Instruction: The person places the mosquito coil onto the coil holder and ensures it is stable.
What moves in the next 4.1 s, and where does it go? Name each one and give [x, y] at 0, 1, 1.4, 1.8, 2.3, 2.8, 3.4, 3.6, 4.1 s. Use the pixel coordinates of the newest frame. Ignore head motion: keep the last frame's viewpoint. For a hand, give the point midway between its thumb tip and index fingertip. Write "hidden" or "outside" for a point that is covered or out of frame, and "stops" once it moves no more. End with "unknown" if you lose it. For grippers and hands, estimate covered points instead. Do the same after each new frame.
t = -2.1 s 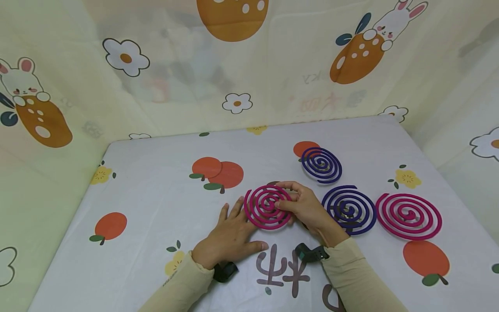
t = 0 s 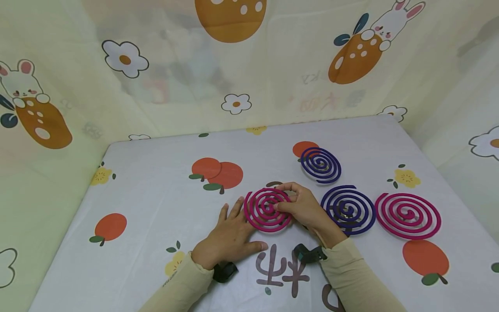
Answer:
pink spiral mosquito coil: [268, 210] [268, 209] [268, 209] [269, 210] [272, 209] [277, 202] [282, 195] [282, 193] [283, 189]
right hand: [282, 197] [282, 197] [283, 196] [284, 199] [289, 209] [296, 202] [301, 195] [302, 194] [305, 192]

